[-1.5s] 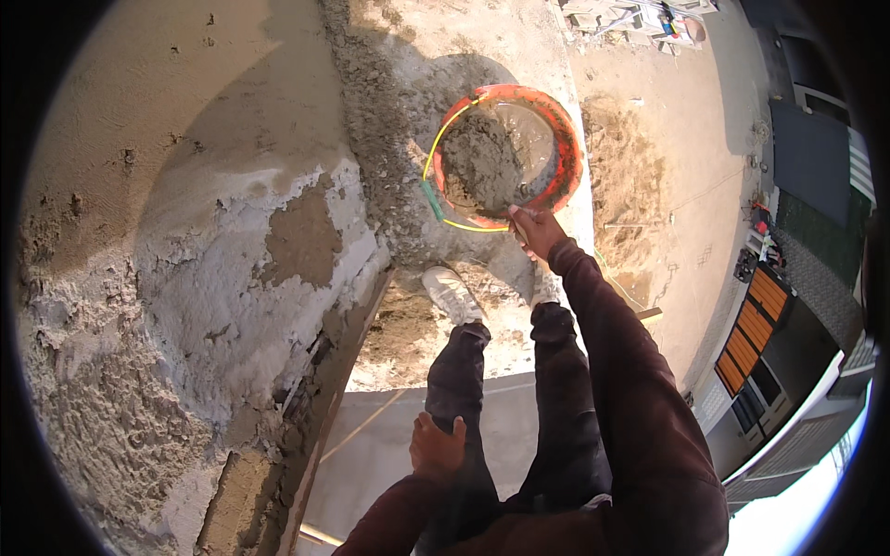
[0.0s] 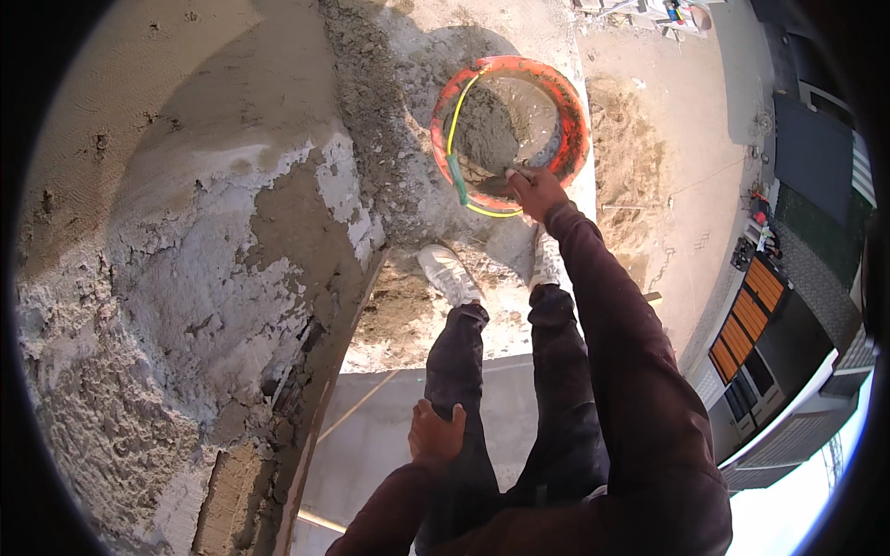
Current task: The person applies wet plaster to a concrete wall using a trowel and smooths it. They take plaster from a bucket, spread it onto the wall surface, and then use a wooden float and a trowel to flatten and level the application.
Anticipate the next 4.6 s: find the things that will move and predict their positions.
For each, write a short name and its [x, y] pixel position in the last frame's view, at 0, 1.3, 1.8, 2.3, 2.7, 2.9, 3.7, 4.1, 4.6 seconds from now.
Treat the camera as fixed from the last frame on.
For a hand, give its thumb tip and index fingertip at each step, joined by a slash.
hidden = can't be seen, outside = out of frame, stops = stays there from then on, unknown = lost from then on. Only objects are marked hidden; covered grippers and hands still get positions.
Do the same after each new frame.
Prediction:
steel trowel with wooden handle: [501, 185] [552, 161] [522, 184] [607, 238] [127, 514] [135, 517] [737, 175] hidden outside
left hand: [458, 408]/[427, 405] [481, 409]/[442, 404] [491, 404]/[460, 408] [476, 443]/[458, 433] [431, 479]/[413, 459] [423, 449]/[415, 437] [487, 398]/[480, 390] [395, 383]/[420, 377] [596, 322]/[598, 323]
right hand: [510, 172]/[513, 186] [575, 214]/[584, 200] [533, 195]/[538, 185] [584, 377]/[573, 315] outside/[213, 553] outside [738, 218]/[745, 221] outside outside

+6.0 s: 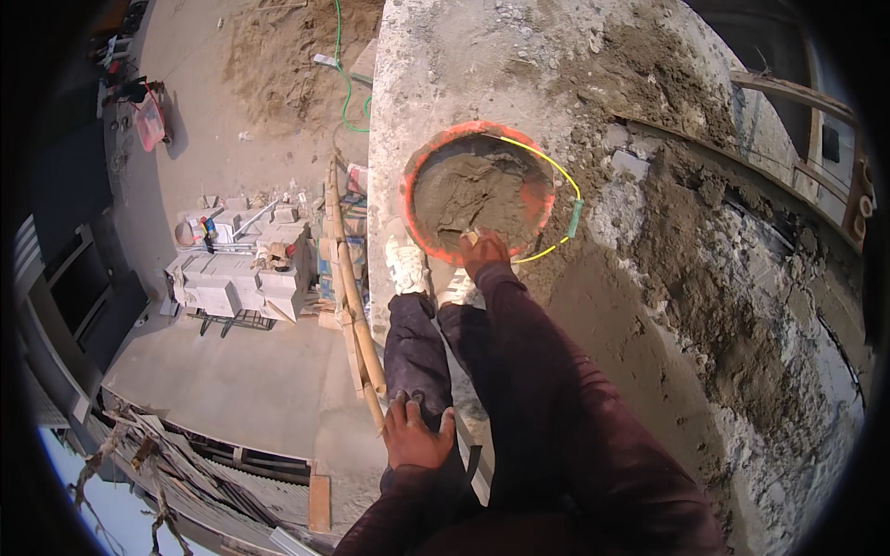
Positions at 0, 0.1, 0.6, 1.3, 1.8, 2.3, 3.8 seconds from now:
steel trowel with wooden handle: [467, 222] [467, 209] [497, 214] [665, 238] [469, 210] [487, 218] [468, 228]
left hand: [446, 414]/[417, 400] [445, 413]/[417, 399] [437, 406]/[405, 391] [427, 402]/[398, 388] [433, 410]/[402, 394] [425, 406]/[395, 389] [437, 410]/[406, 394]
right hand: [466, 237]/[479, 229] [460, 222]/[474, 220] [502, 263]/[521, 247] [655, 276]/[641, 283] [462, 234]/[473, 228] [509, 274]/[520, 246] [463, 254]/[479, 246]

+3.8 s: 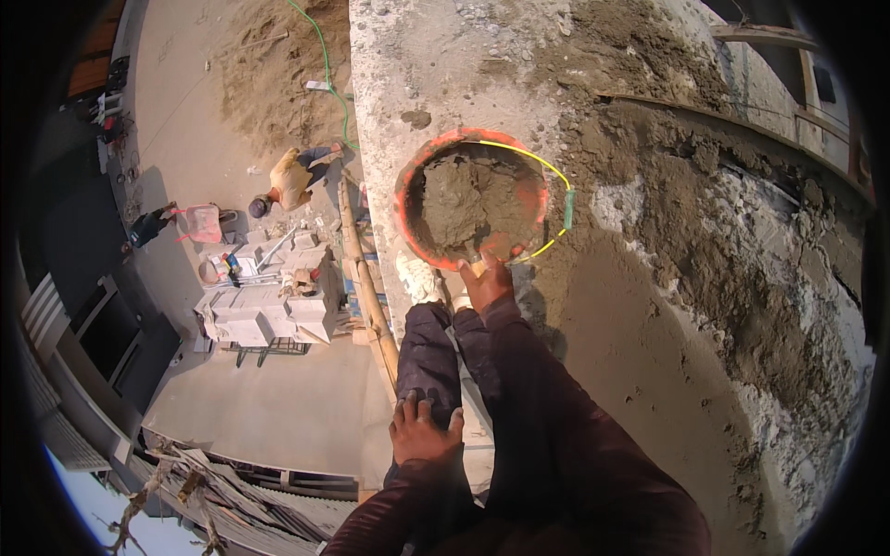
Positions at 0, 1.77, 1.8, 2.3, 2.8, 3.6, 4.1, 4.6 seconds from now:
orange bucket with yellow handle: [471, 199] [471, 199] [471, 199] [471, 199] [471, 199] [481, 196] [480, 188] [500, 186]
steel trowel with wooden handle: [467, 234] [698, 400] [695, 401] [610, 321] [649, 350] [500, 220] [470, 199] [496, 200]
left hand: [458, 415]/[428, 403] [406, 390]/[387, 375] [402, 392]/[384, 376] [332, 390]/[335, 391] [573, 273]/[537, 235] [451, 247]/[456, 248] [447, 241]/[448, 238] [461, 220]/[454, 212]
right hand: [465, 260]/[482, 249] [672, 454]/[686, 442] [670, 460]/[686, 447] [672, 371]/[638, 363] [656, 403]/[646, 409] [512, 239]/[521, 224] [506, 206]/[478, 214] [504, 229]/[512, 220]

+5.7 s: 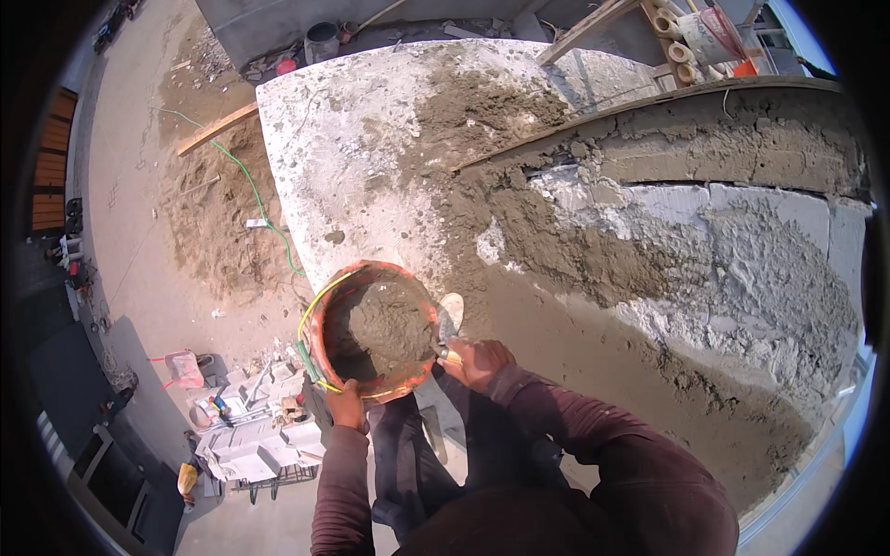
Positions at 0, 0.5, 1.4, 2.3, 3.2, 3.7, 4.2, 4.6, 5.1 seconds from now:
orange bucket with yellow handle: [375, 331] [313, 388] [459, 376] [295, 398] [469, 359] [344, 395] [303, 394] [437, 400] [459, 412]
steel trowel with wooden handle: [414, 331] [430, 311] [459, 366] [624, 220] [443, 386] [443, 450] [828, 314] [489, 361] [432, 419]
left hand: [353, 381]/[352, 378] [295, 448]/[288, 434] [400, 439]/[388, 431] [277, 461]/[270, 452] [405, 430]/[391, 412] [320, 462]/[312, 450] [281, 452]/[272, 439] [368, 464]/[360, 445] [392, 461]/[379, 436]
right hand: [445, 364]/[453, 345] [500, 350]/[492, 350] [468, 403]/[478, 388] [655, 254]/[632, 280] [482, 416]/[496, 395] [539, 468]/[532, 436] [818, 380]/[786, 392] [505, 396]/[513, 382] [469, 453]/[480, 425]

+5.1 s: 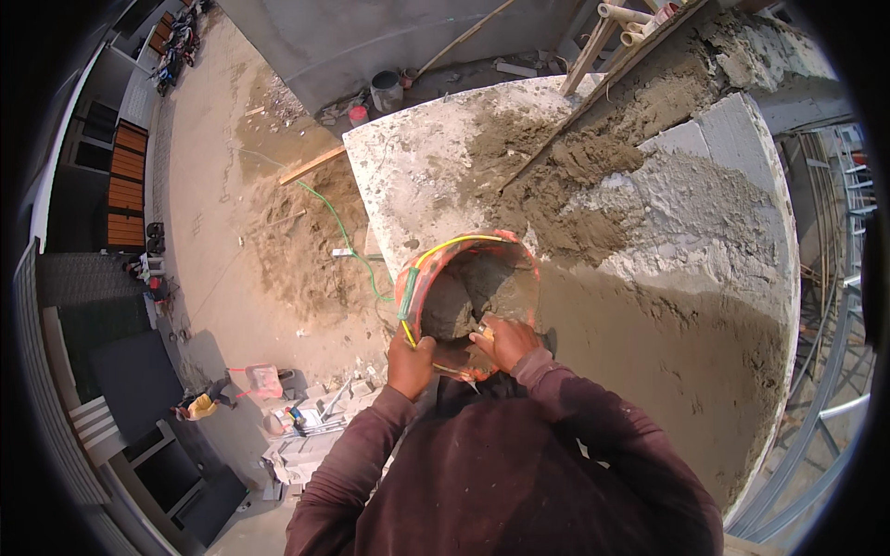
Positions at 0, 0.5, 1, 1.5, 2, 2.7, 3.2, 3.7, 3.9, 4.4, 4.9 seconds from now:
orange bucket with yellow handle: [469, 303] [377, 313] [384, 311] [491, 279] [450, 285] [373, 326] [410, 299] [493, 271] [482, 286] [419, 307] [348, 346]
steel trowel with wooden handle: [456, 314] [494, 237] [654, 188] [483, 301] [476, 299] [591, 154] [536, 244] [534, 284] [488, 317] [448, 295] [751, 85]
left hand: [429, 338]/[424, 325] [357, 364]/[355, 358] [358, 353]/[353, 340] [442, 323]/[438, 312] [414, 328]/[410, 317] [352, 372]/[348, 370] [379, 345]/[371, 329] [462, 323]/[439, 287] [452, 328]/[438, 298] [388, 357]/[386, 346] [335, 390]/[331, 380]
right hand: [477, 338]/[489, 326] [550, 251]/[547, 271] [683, 250]/[670, 260] [486, 321]/[495, 318] [501, 318]/[511, 304] [641, 183]/[639, 213] [589, 277]/[596, 276] [531, 298]/[541, 286] [496, 330]/[506, 318] [492, 320]/[508, 302] [770, 150]/[752, 181]

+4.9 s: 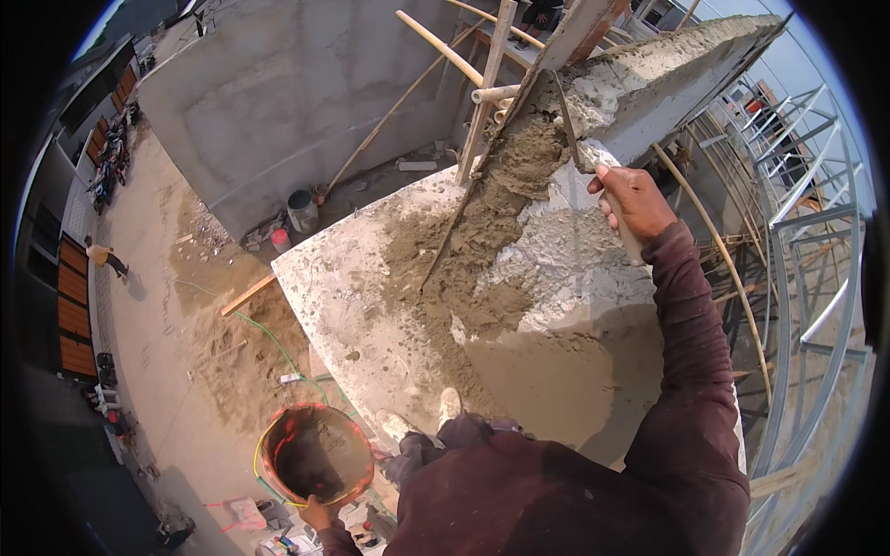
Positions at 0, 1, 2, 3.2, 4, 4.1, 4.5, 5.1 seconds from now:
orange bucket with yellow handle: [316, 456] [446, 378] [320, 484] [465, 391] [423, 408] [412, 412] [365, 460] [388, 427]
steel trowel with wooden handle: [570, 132] [453, 387] [524, 146] [470, 376] [445, 423] [436, 418] [473, 378] [504, 356]
left hand: [316, 497]/[309, 490] [421, 428]/[411, 412] [322, 514]/[316, 510] [437, 438]/[433, 426] [408, 457]/[405, 455] [398, 459]/[395, 456] [356, 505]/[347, 495] [370, 476]/[362, 465]
right hand: [597, 177]/[594, 207] [462, 406]/[465, 398] [558, 179]/[544, 207] [508, 391]/[505, 382] [480, 434]/[484, 421] [480, 433]/[484, 418] [505, 384]/[510, 397] [536, 369]/[540, 369]

